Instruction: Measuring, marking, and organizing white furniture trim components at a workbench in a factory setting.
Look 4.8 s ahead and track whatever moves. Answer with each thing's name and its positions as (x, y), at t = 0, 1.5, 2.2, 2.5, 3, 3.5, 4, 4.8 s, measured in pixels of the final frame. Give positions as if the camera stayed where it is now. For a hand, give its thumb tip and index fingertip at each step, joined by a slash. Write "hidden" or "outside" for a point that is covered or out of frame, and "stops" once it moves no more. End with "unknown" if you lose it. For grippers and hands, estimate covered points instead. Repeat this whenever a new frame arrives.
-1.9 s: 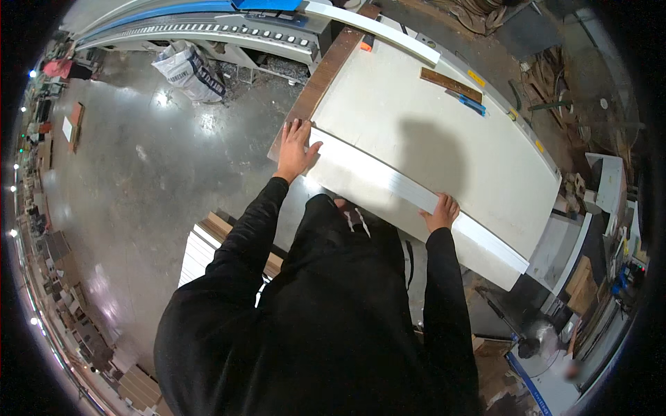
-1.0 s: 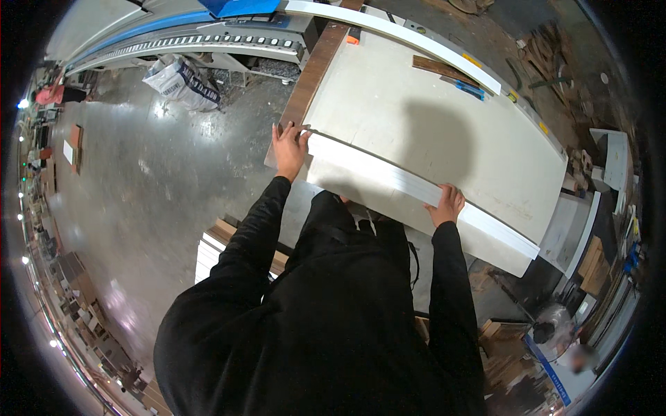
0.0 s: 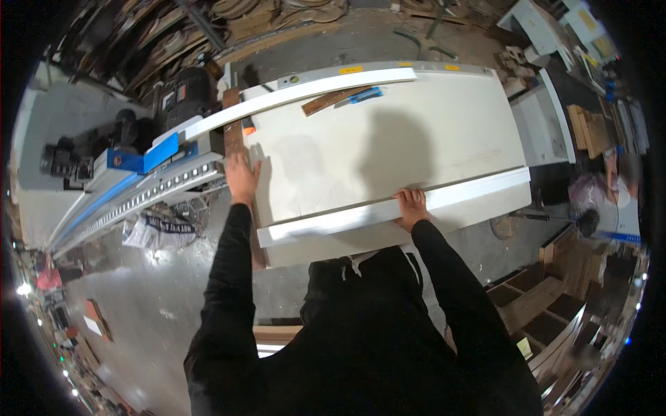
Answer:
bundle of white trim strips: (393, 210) (428, 194) (446, 189) (446, 189) (446, 190) (446, 191) (427, 189) (391, 198)
long white trim strip: (286, 96) (435, 178) (453, 180) (459, 181) hidden hidden hidden hidden
left hand: (256, 161)/(242, 153) (385, 180)/(383, 176) (386, 191)/(382, 187) (384, 190)/(379, 196) (388, 191)/(381, 192) (397, 189)/(387, 194) (416, 202)/(402, 181) (400, 212)/(386, 181)
right hand: (395, 220)/(396, 196) (381, 211)/(389, 175) (424, 207)/(434, 175) (496, 168)/(514, 161) (506, 162)/(518, 161) (510, 163)/(519, 163) (510, 162)/(520, 160) (414, 206)/(414, 179)

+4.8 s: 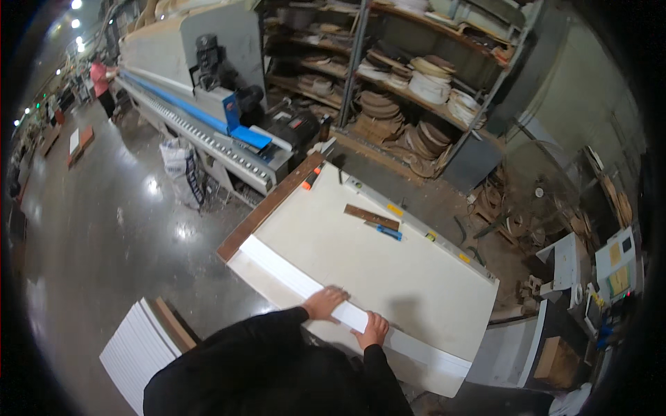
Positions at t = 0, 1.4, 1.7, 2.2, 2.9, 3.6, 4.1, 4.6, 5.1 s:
bundle of white trim strips: (341, 310) (328, 305) (327, 304) (332, 309) (342, 317) (352, 324) (361, 323) (373, 333) (372, 335)
long white trim strip: hidden (253, 132) (253, 132) (253, 132) (253, 132) (326, 168) (327, 178) (335, 198) (389, 284)
left hand: (339, 324)/(349, 295) (289, 292)/(294, 265) (290, 292)/(294, 267) (289, 291)/(294, 266) (322, 250)/(324, 235) (381, 225)/(382, 209) (299, 168)/(301, 157) (311, 191)/(319, 181) (359, 275)/(360, 265)
right hand: (352, 331)/(369, 313) (353, 337)/(374, 316) (352, 337)/(373, 317) (352, 336)/(372, 318) (350, 336)/(372, 317) (345, 333)/(364, 317) (341, 325)/(360, 308) stops

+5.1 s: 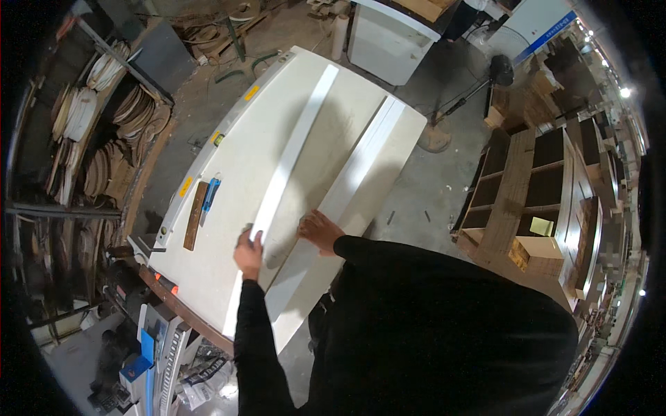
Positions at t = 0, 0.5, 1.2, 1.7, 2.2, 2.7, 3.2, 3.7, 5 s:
bundle of white trim strips: (331, 213) (332, 207) (325, 223) (314, 232) (310, 238) (318, 229) (311, 236) (302, 256) (409, 405)
long white trim strip: (268, 208) (324, 202) hidden hidden hidden hidden hidden hidden hidden
left hand: (260, 233)/(250, 229) (283, 274)/(274, 270) (353, 197)/(316, 194) (260, 309)/(242, 323) (240, 334)/(236, 343) (237, 330)/(237, 336) (240, 334)/(237, 342) (334, 336)/(328, 341) (406, 395)/(401, 396)
right hand: (320, 252)/(298, 233) (324, 248)/(307, 214) (374, 118)/(377, 97) (379, 103)/(387, 80) (380, 105)/(389, 83) (383, 95)/(392, 74) (323, 263)/(282, 244) (315, 251)/(287, 240) (422, 401)/(399, 412)

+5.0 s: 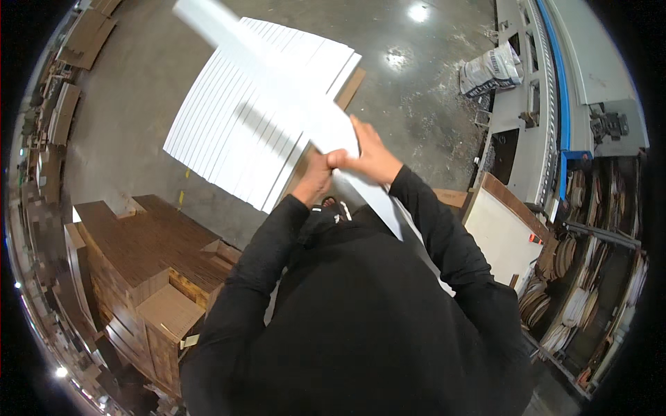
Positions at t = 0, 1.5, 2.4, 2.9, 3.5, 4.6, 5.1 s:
bundle of white trim strips: (333, 130) (311, 74) (283, 69) (292, 44) (311, 45) (331, 50) (331, 50)
long white trim strip: hidden hidden hidden hidden hidden (302, 158) (330, 178)
left hand: (341, 153)/(341, 139) (264, 97)/(269, 104) (275, 67)/(282, 72) (275, 37)/(282, 44) (296, 46)/(278, 33) (274, 118)/(274, 106) (305, 176)/(296, 168)
right hand: (331, 162)/(349, 118) (424, 54)/(400, 47) (436, 110)/(429, 99) (380, 94)/(383, 88) (371, 85)/(373, 85) (394, 97)/(397, 98) (358, 91)/(361, 94)

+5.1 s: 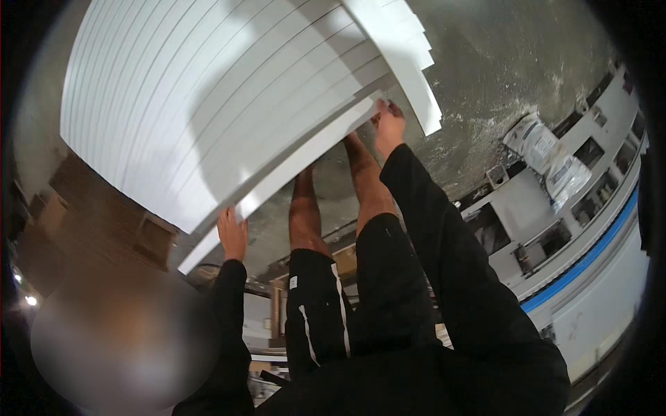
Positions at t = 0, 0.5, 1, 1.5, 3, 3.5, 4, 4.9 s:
long white trim strip: (279, 177) (292, 152) (285, 144) (274, 152) (274, 152) hidden hidden hidden
long white trim strip: hidden hidden (390, 15) (363, 10) (286, 159) (283, 150) (301, 149) (310, 157)
left hand: (243, 220)/(231, 205) (258, 187)/(245, 178) (268, 142)/(254, 129) outside (253, 194)/(234, 189) (201, 210)/(188, 223) (184, 241)/(181, 239) (186, 239)/(192, 236)
right hand: (376, 101)/(379, 99) (380, 87)/(384, 86) (406, 99)/(429, 83) (422, 161)/(440, 146) (368, 108)/(381, 90) (376, 90)/(385, 79) (432, 95)/(472, 78) (418, 107)/(445, 91)

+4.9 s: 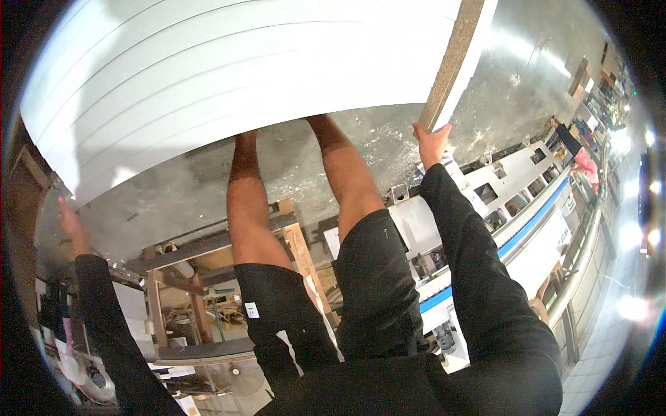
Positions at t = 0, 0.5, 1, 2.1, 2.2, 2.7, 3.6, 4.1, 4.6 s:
bundle of white trim strips: (468, 31) (464, 49) (463, 47) outside outside outside outside outside outside
long white trim strip: (234, 125) (234, 123) (238, 123) (200, 107) stops
left hand: (61, 197)/(67, 195) (51, 190)/(57, 190) (60, 193)/(69, 186) (431, 59)/(409, 47) (436, 56)/(415, 40) (454, 39)/outside outside outside outside
right hand: (415, 123)/(440, 122) (448, 98)/(446, 92) (447, 96)/(441, 93) (390, 132)/(405, 124) (389, 132)/(405, 123) (389, 138)/(405, 126) (387, 135)/(404, 122) (395, 132)/(412, 120) (401, 131)/(417, 120)

